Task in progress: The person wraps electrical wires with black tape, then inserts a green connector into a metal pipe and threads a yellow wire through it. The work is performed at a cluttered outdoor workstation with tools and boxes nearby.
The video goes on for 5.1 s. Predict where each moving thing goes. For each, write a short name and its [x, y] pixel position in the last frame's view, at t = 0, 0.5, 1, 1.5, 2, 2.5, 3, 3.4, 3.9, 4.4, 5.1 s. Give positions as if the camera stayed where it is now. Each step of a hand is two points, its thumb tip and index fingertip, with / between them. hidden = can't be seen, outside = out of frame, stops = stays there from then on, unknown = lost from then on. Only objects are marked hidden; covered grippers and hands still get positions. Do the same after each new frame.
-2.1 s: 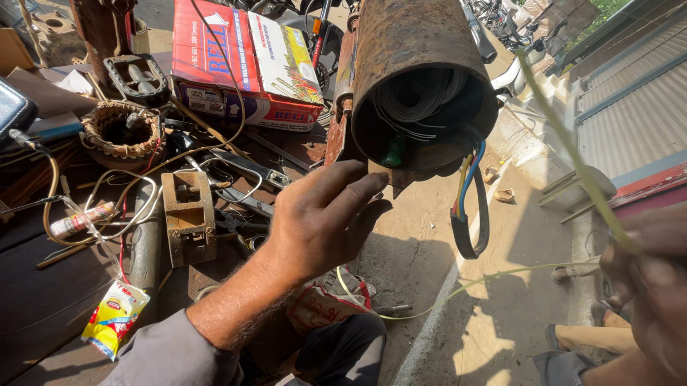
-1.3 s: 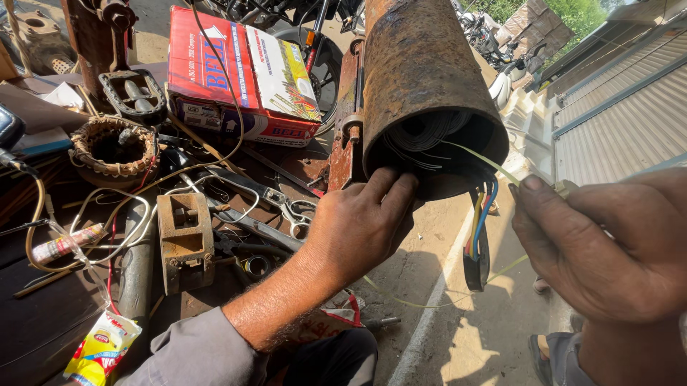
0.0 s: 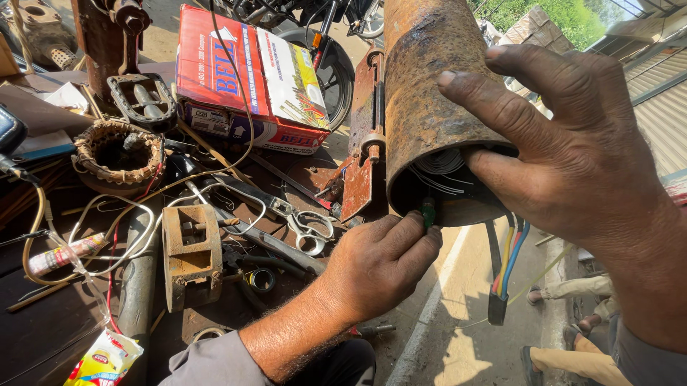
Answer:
green-handled screwdriver: [428, 212] [426, 208] [425, 206] [423, 204] [422, 202] [421, 200] [421, 200] [420, 199] [418, 199] hidden hidden
long pale yellow wire: [550, 266] [553, 265] [550, 263] [547, 261] [555, 267] [550, 264] [539, 263] [561, 274] [561, 275] [537, 266] [532, 266]
right hand: [471, 169]/[487, 161] [473, 180]/[487, 171] [475, 183]/[485, 167] [470, 186]/[481, 167] [475, 181]/[483, 163] [466, 176]/[481, 161] [468, 173]/[481, 163] [486, 189]/[488, 168] [472, 177]/[480, 159] [460, 162]/[467, 155] [459, 168]/[467, 157]

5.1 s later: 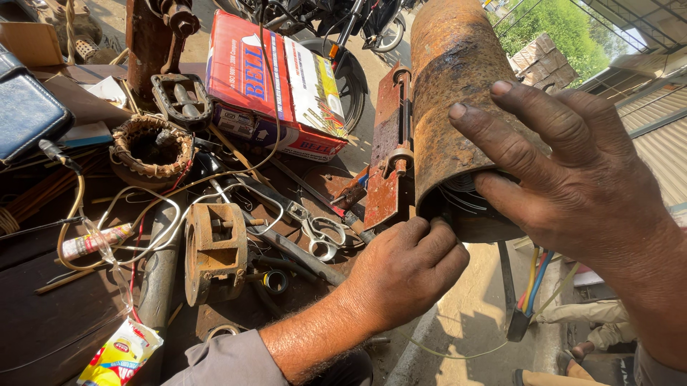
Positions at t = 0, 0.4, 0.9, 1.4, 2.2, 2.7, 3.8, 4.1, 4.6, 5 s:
green-handled screwdriver: hidden hidden hidden hidden hidden hidden hidden [449, 231] [484, 210] [403, 253]
long pale yellow wire: [556, 292] [559, 292] [563, 290] [578, 302] [563, 291] [568, 293] [558, 295] [479, 360] [482, 385] outside
left hand: [447, 271]/[451, 256] [446, 269]/[450, 256] [447, 266]/[450, 253] [447, 263]/[448, 253] [447, 260]/[450, 249] [448, 261]/[448, 251] [448, 264]/[449, 255] [452, 271]/[451, 268] [484, 221]/[502, 175] [404, 261]/[404, 228]
right hand: [488, 193]/[496, 183] [491, 196]/[495, 179] [488, 193]/[497, 184] [501, 205]/[501, 186] [494, 192]/[502, 180] [490, 192]/[501, 177] [491, 197]/[499, 182] [476, 211]/[483, 182] [490, 211]/[488, 180] [602, 292]/[650, 271]

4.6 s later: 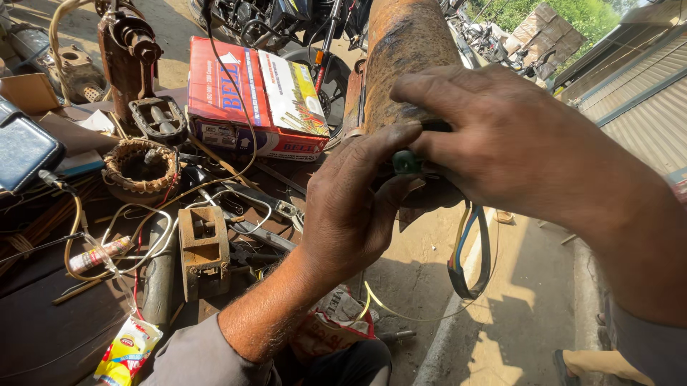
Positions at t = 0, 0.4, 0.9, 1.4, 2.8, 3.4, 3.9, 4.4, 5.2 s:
green-handled screwdriver: [405, 163] [322, 207] [324, 268] hidden hidden hidden hidden [328, 269] [328, 269]
long pale yellow wire: [419, 318] [446, 331] [479, 335] [536, 258] [400, 258] [400, 210] [414, 234] [436, 264] [409, 319]
left hand: [411, 175]/[407, 127] [327, 213]/[313, 180] [302, 255]/[317, 236] [323, 270]/[330, 261] [393, 301]/[405, 286] [399, 229]/[410, 207] [403, 253]/[410, 241] [424, 171]/[429, 175] [401, 201]/[424, 178]
right hand: [428, 168]/[418, 139] [536, 225]/[573, 197] [463, 262]/[479, 236] [500, 302]/[528, 262] [397, 264]/[401, 238] [420, 240]/[392, 255] [411, 245]/[392, 251] [423, 284]/[410, 280] [461, 318]/[430, 318]

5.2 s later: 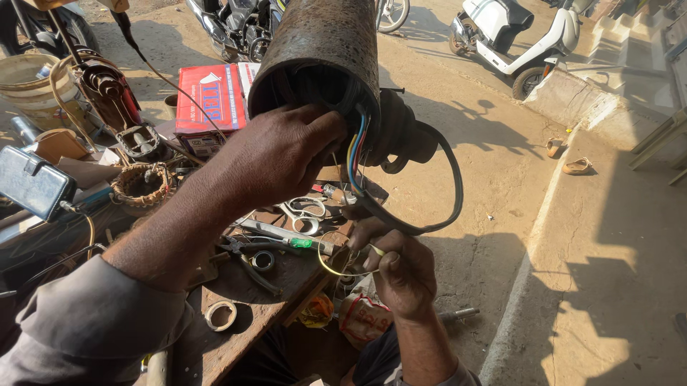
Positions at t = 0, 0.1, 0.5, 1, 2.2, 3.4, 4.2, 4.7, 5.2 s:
long pale yellow wire: [341, 273] [348, 271] [352, 273] [350, 272] [347, 289] [340, 272] [358, 284] [359, 287] [346, 286]
left hand: [320, 157]/[334, 128] [318, 142]/[346, 106] [324, 108]/[333, 94] [331, 101]/[330, 97] [350, 96]/[343, 101] [338, 182]/[292, 129] [361, 151]/[325, 124] [336, 124]/[347, 133] [332, 149]/[327, 139]
right hand: [389, 264]/[370, 270] [398, 262]/[378, 265] [384, 258]/[376, 259] [370, 249]/[365, 255] [366, 256]/[363, 266] [357, 236]/[349, 231] [370, 245]/[363, 240] [366, 248]/[359, 248] [357, 248]/[350, 246]

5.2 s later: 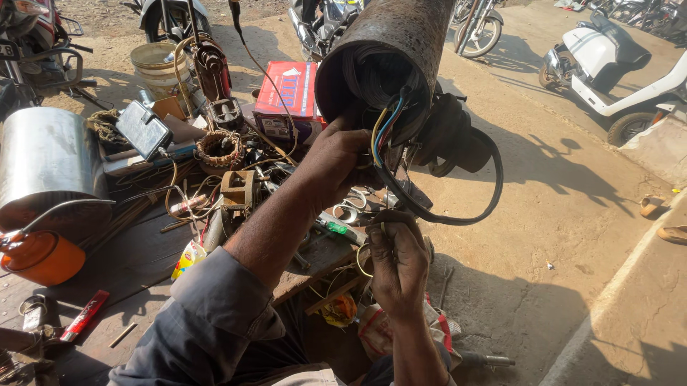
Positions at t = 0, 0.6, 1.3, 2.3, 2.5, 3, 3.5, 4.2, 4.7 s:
long pale yellow wire: [360, 265] [360, 261] [350, 254] [324, 270] [325, 264] [377, 180] [356, 214] [344, 227] [350, 225]
left hand: [374, 136]/[373, 128] [345, 160]/[351, 89] [342, 147]/[349, 99] [330, 163]/[318, 165] [358, 151]/[354, 144] [360, 107]/[360, 130] [366, 126]/[365, 115] [400, 80]/[401, 72] [391, 97]/[396, 92]
right hand: [376, 228]/[370, 227] [378, 230]/[375, 234] [367, 233]/[363, 238] [358, 244]/[355, 239] [365, 241]/[358, 237] [386, 189]/[390, 188] [384, 181]/[384, 189] [388, 186]/[375, 198] [379, 197]/[372, 208]

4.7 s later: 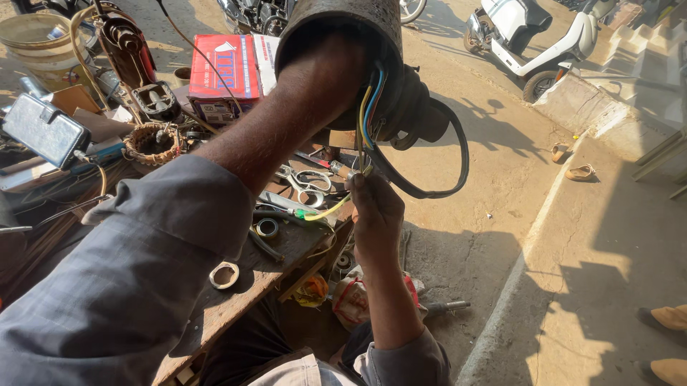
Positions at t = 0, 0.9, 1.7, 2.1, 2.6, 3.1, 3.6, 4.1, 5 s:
long pale yellow wire: [331, 209] [359, 171] [315, 145] [272, 144] [304, 164] [315, 135] [291, 140] [293, 159] [331, 151]
left hand: [358, 71]/[362, 66] [342, 116]/[346, 103] [351, 106]/[360, 95] [329, 125]/[352, 113] [343, 106]/[347, 87] [361, 65]/[364, 55] [324, 103]/[338, 73] [333, 88]/[342, 80] [367, 46]/[360, 39]
right hand: [358, 177]/[351, 189] [336, 199]/[335, 189] [362, 152]/[370, 123] [362, 119]/[371, 85] [364, 138]/[358, 146] [380, 144]/[369, 149] [366, 135]/[352, 118] [362, 122]/[359, 117] [374, 160]/[359, 162]

